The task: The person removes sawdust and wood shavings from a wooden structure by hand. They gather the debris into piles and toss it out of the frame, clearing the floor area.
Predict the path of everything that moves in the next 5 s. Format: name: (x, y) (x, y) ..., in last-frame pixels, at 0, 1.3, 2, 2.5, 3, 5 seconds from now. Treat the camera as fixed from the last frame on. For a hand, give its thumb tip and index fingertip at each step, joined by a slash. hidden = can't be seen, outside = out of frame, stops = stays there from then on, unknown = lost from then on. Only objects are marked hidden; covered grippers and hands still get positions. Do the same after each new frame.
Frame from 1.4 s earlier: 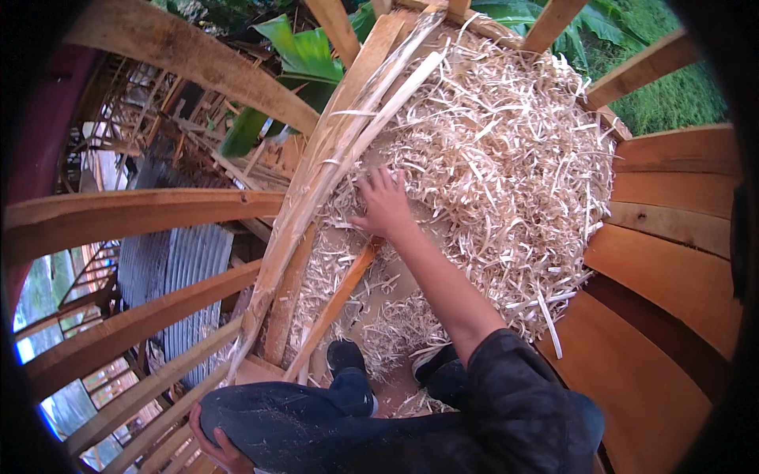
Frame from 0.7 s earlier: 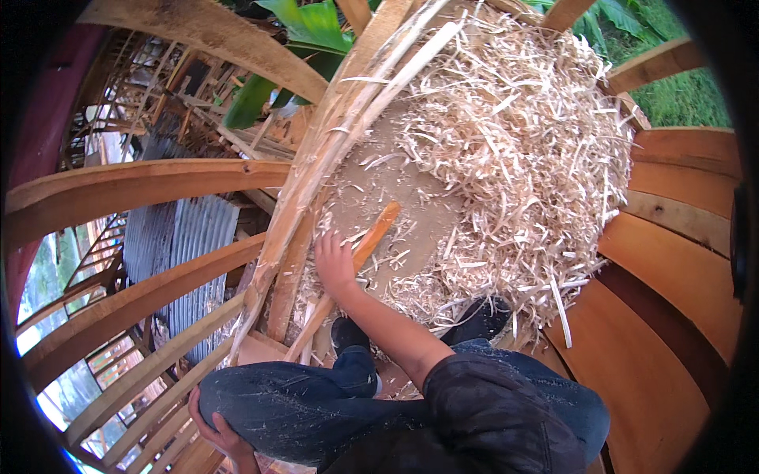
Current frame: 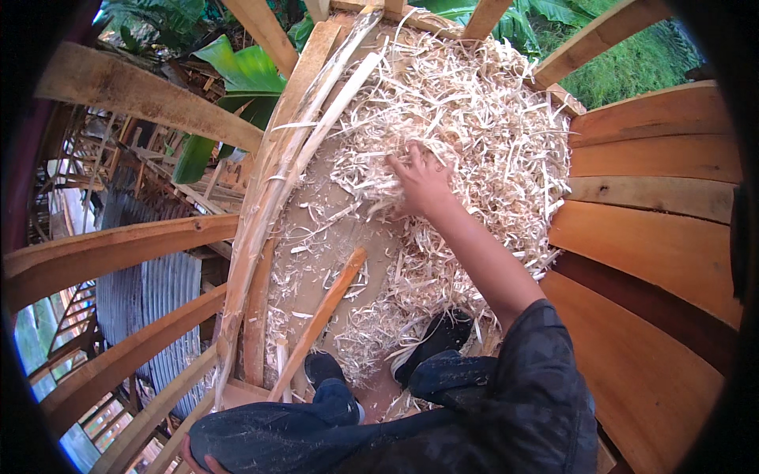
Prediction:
pile of wood shavings: (421, 172) (535, 48) (465, 166) (445, 173) (517, 102) (442, 240)
left hand: (206, 452)/(189, 437) (198, 428)/(181, 421) (197, 432)/(177, 422) (198, 438)/(177, 428) (199, 437)/(179, 427) (201, 443)/(182, 436)
right hand: (398, 198)/(393, 156) (519, 49)/(530, 59) (448, 201)/(469, 147) (464, 199)/(460, 173) (516, 134)/(526, 117) (448, 264)/(436, 233)

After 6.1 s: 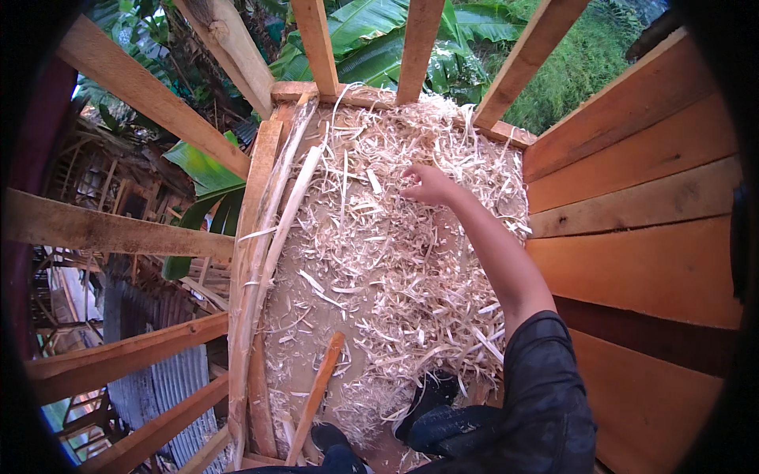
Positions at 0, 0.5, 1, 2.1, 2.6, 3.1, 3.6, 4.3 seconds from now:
pile of wood shavings: (421, 249) (449, 74) (429, 242) (399, 310) (406, 272) (498, 185) (456, 222) (461, 162)
right hand: (402, 197)/(406, 176) (438, 114)/(439, 91) (436, 198)/(444, 173) (391, 341)/(376, 297) (422, 290)/(413, 270) (494, 191)/(492, 181) (450, 234)/(455, 221) (450, 172)/(456, 165)

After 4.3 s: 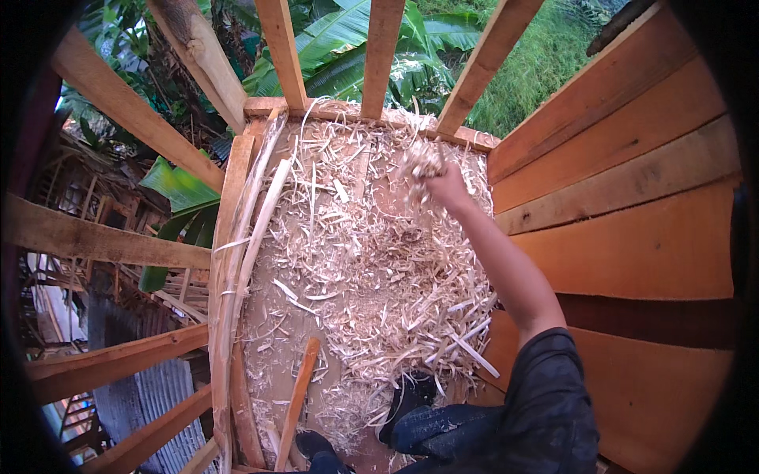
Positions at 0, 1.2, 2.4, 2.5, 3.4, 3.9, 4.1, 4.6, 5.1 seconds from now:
pile of wood shavings: (423, 168) (399, 276) (399, 276) (358, 276) (359, 338) (383, 273) (365, 286) (338, 290) (363, 219)
right hand: (412, 179)/(418, 172) (396, 257)/(405, 206) (299, 256)/(312, 205) (293, 272)/(299, 222) (360, 346)/(345, 338) (357, 279)/(358, 227) (359, 316)/(346, 262) (356, 302)/(342, 285) (354, 232)/(360, 227)

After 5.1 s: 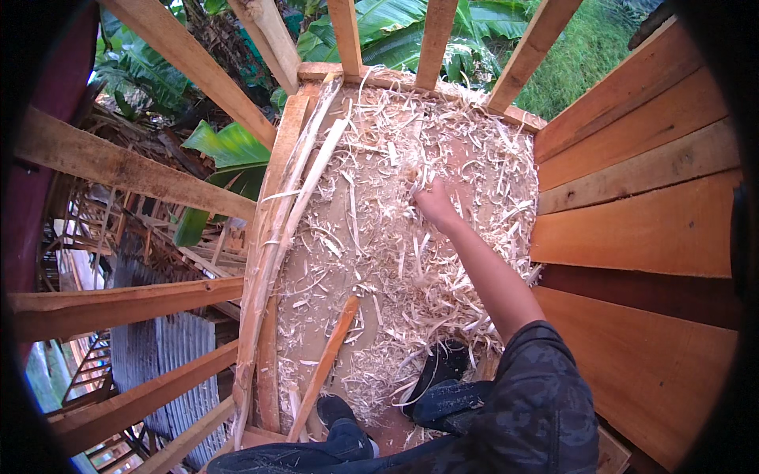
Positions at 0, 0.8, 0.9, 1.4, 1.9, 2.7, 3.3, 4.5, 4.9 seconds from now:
pile of wood shavings: (415, 184) (439, 206) (436, 213) (456, 194) (487, 17) (451, 267) (451, 267) (367, 270) (404, 290)
left hand: outside outside/(201, 469) (214, 472)/(198, 466) (208, 462)/(191, 456) unknown
right hand: (407, 193)/(412, 189) (450, 218)/(454, 202) (453, 223)/(454, 204) (460, 203)/(464, 194) (462, 27)/(484, 26) (372, 275)/(381, 228) (369, 211)/(377, 187) (322, 252)/(332, 221) (366, 294)/(354, 279)

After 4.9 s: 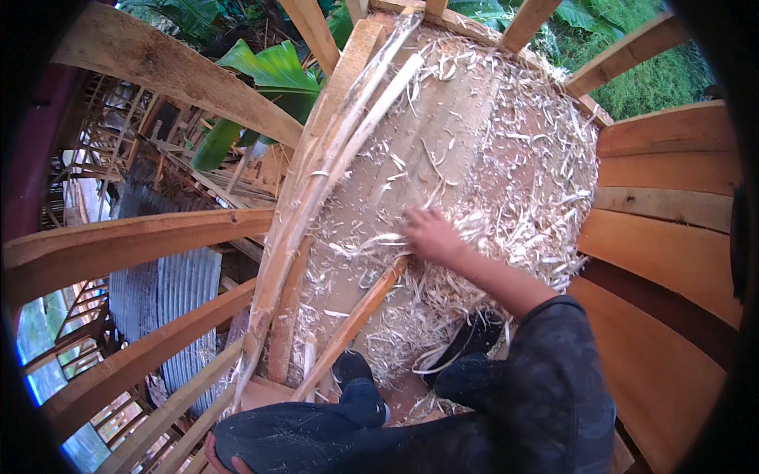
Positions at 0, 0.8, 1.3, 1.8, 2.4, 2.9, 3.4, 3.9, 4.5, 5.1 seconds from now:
pile of wood shavings: (445, 249) (464, 267) (490, 239) (504, 242) (478, 252) (463, 273) (456, 276) (460, 287) (549, 224) (656, 190)
left hand: (236, 454)/(213, 439) (239, 446)/(214, 434) (239, 459)/(217, 448) (229, 462)/(212, 445) (224, 464)/(209, 444) (224, 459)/(209, 447) (227, 441)/(200, 423) (126, 225)/(110, 190) (125, 201)/(86, 201) (134, 212)/(101, 211)
right hand: (409, 247)/(398, 229) (434, 309)/(419, 279) (463, 263)/(457, 249) (464, 264)/(474, 211) (429, 297)/(416, 261) (403, 310)/(397, 299) (418, 334)/(402, 300) (411, 311)/(410, 303) (562, 227)/(558, 216) (667, 195)/(670, 192)

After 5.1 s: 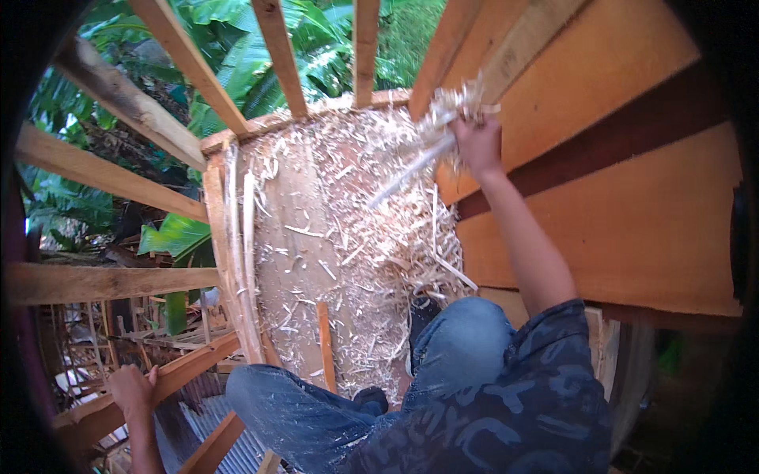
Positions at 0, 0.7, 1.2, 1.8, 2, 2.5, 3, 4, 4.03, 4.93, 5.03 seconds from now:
pile of wood shavings: (448, 118) (401, 234) (389, 140) (322, 42) (320, 11) (318, 4) (377, 191) (365, 260) (364, 255) (373, 242) (360, 229)
left hand: (154, 369)/(134, 379) (151, 374)/(132, 387) (154, 378)/(136, 393) (159, 393)/(143, 406) (159, 398)/(142, 411) (163, 399)/(147, 411) (160, 398)/(144, 409) (147, 375)/(129, 391) stops
right hand: (450, 116)/(454, 110) (402, 248)/(394, 229) (395, 145)/(391, 135) (337, 36)/(340, 26) (329, 21)/(338, 10) (309, 21)/outside (345, 156)/(342, 133) (383, 264)/(374, 251) (380, 260)/(375, 246) (384, 241)/(372, 234) (384, 235)/(374, 228)

